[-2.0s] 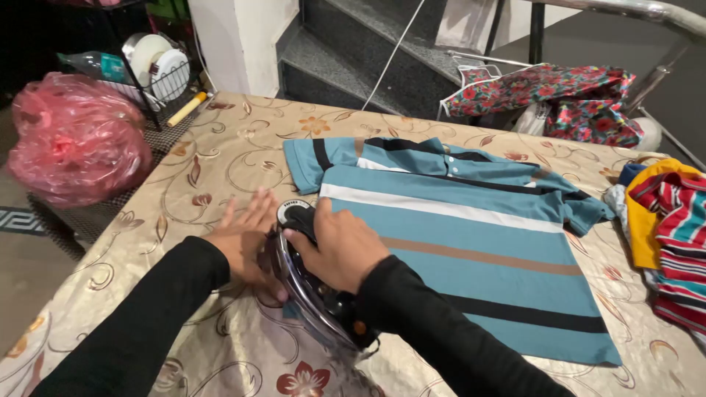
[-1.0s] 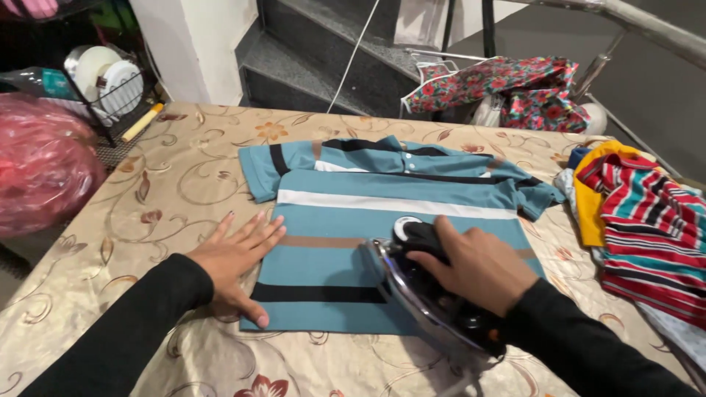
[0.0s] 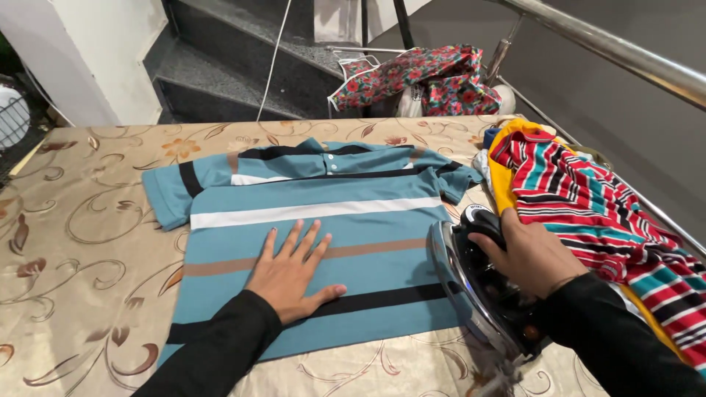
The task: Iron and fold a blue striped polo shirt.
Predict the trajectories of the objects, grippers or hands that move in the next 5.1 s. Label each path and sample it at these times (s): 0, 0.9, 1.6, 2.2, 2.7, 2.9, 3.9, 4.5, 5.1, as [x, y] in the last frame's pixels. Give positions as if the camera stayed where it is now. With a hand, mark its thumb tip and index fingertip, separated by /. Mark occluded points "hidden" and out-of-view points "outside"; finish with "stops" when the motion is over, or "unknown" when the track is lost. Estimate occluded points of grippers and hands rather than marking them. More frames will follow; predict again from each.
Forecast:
black and chrome clothes iron: [483, 285] [478, 255] [437, 269] [452, 265] [482, 289] [471, 258] [431, 229] [412, 226] [387, 240]
left hand: [344, 291]/[327, 234] [345, 289]/[332, 230] [344, 263]/[319, 219] [325, 264]/[308, 221] [322, 269]/[305, 223] [323, 268]/[307, 220] [304, 258]/[273, 203] [288, 240]/[256, 199] [267, 234]/[234, 196]
right hand: [475, 240]/[508, 233] [469, 208]/[501, 209] [420, 234]/[447, 221] [433, 233]/[460, 217] [471, 245]/[504, 236] [459, 215]/[492, 210] [419, 196]/[446, 188] [397, 187]/[423, 180] [372, 192]/[399, 190]

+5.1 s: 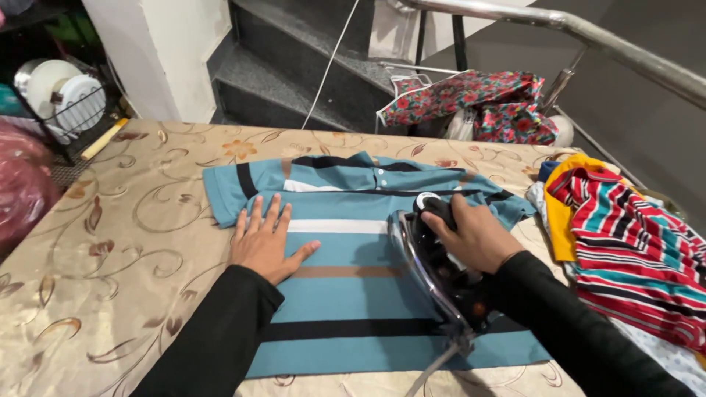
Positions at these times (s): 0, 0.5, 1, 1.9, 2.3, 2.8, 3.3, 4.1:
black and chrome clothes iron: [439, 267] [402, 245] [354, 233] [301, 222] [308, 263] [166, 333] [136, 344] [97, 330]
left hand: [316, 246]/[286, 204] [315, 246]/[272, 197] [310, 258]/[255, 196] [281, 271]/[228, 193] [283, 246]/[254, 189] [131, 281]/[116, 234] [79, 292]/[81, 235] [276, 206]/[282, 195]
right hand: [428, 216]/[455, 217] [385, 197]/[412, 196] [333, 184]/[363, 182] [278, 182]/[310, 175] [273, 218]/[308, 218] [111, 281]/[161, 277] [101, 283]/[136, 284] [458, 217]/[454, 203]

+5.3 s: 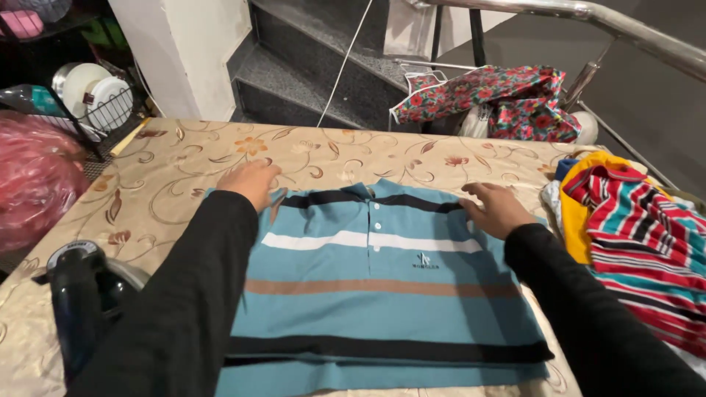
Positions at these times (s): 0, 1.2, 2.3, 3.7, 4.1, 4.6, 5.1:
black and chrome clothes iron: [94, 314] [94, 314] [124, 329] [484, 295] [461, 254] [437, 221] [474, 245]
blue striped polo shirt: [377, 285] [355, 284] stops
left hand: [269, 191]/[277, 171] [336, 237]/[323, 193] [76, 277]/[69, 226] [411, 309]/[387, 242] [407, 311]/[382, 244] [383, 306]/[361, 235] [385, 315]/[364, 236]
right hand: [462, 202]/[464, 198] [381, 263]/[389, 212] [76, 301]/[95, 301] [487, 267]/[490, 268] [460, 228]/[468, 240] [436, 199]/[445, 213] [476, 216]/[492, 224]

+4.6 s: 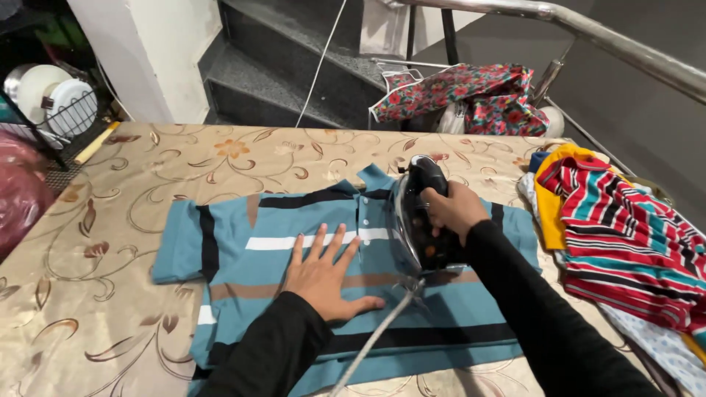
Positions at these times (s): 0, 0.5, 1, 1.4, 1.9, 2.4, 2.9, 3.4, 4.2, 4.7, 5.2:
black and chrome clothes iron: [425, 218] [461, 240] [460, 309] [424, 286] [373, 293] [302, 307] [300, 256] [292, 235] [298, 285] [419, 302] [446, 257]
left hand: [381, 304]/[354, 235] [383, 313]/[357, 236] [337, 318]/[312, 247] [308, 319]/[279, 242] [281, 343]/[253, 256] [216, 380]/[216, 261] [203, 383]/[212, 256] [258, 301]/[242, 211] [253, 303]/[236, 213] [251, 304]/[234, 212] [368, 340]/[362, 258]
right hand: [424, 197]/[433, 210] [463, 212]/[478, 219] [463, 290]/[465, 284] [432, 267]/[422, 253] [376, 276]/[380, 249] [310, 289]/[299, 261] [297, 248]/[308, 227] [287, 204]/[315, 200] [282, 253]/[318, 249] [416, 274]/[443, 262] [446, 226]/[472, 232]

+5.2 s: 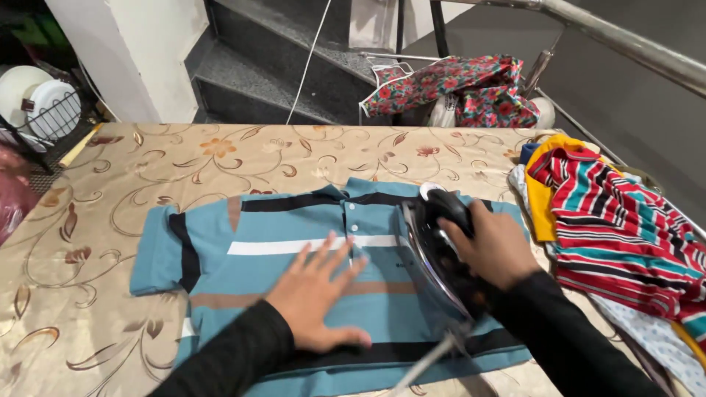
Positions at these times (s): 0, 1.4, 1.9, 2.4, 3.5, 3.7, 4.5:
black and chrome clothes iron: [443, 256] [75, 389] outside outside stops
blue striped polo shirt: [347, 287] [347, 287] [347, 287] [347, 287] [351, 315] [303, 320] [356, 312]
left hand: [365, 343]/[358, 259] [43, 317]/[10, 264] outside [44, 276]/[83, 243] [248, 295]/[270, 275] [243, 282]/[219, 244] [235, 269]/[237, 246]
right hand: [443, 225]/[470, 230] [14, 357]/[78, 335] outside [254, 330]/[271, 279] [302, 254]/[303, 263] [274, 278]/[261, 290] [455, 245]/[459, 231]

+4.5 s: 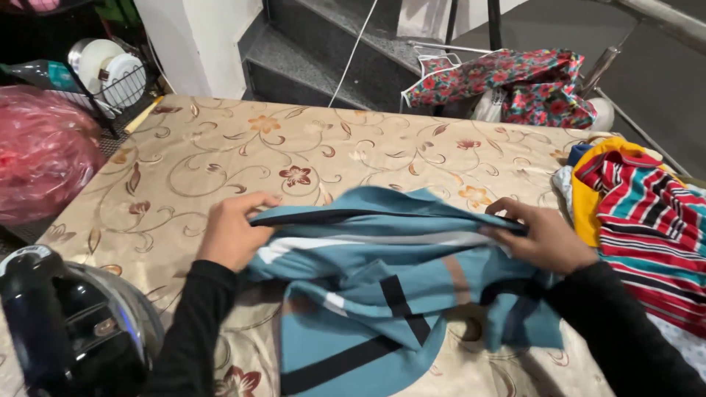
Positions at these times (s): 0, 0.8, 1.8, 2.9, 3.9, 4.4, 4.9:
blue striped polo shirt: [381, 276] [378, 237] [404, 230] [405, 245] [386, 250] [389, 230] [390, 216]
left hand: [274, 224]/[277, 204] [298, 220]/[273, 255] [320, 221]/[312, 218] [257, 208]/[255, 210] [298, 174]/[298, 161] [318, 170]/[305, 144] [320, 229]/[301, 191]
right hand: [484, 226]/[489, 214] [442, 231]/[468, 278] [479, 227]/[483, 236] [549, 224]/[542, 232] [460, 188]/[466, 177] [457, 183]/[470, 164] [479, 251]/[479, 216]

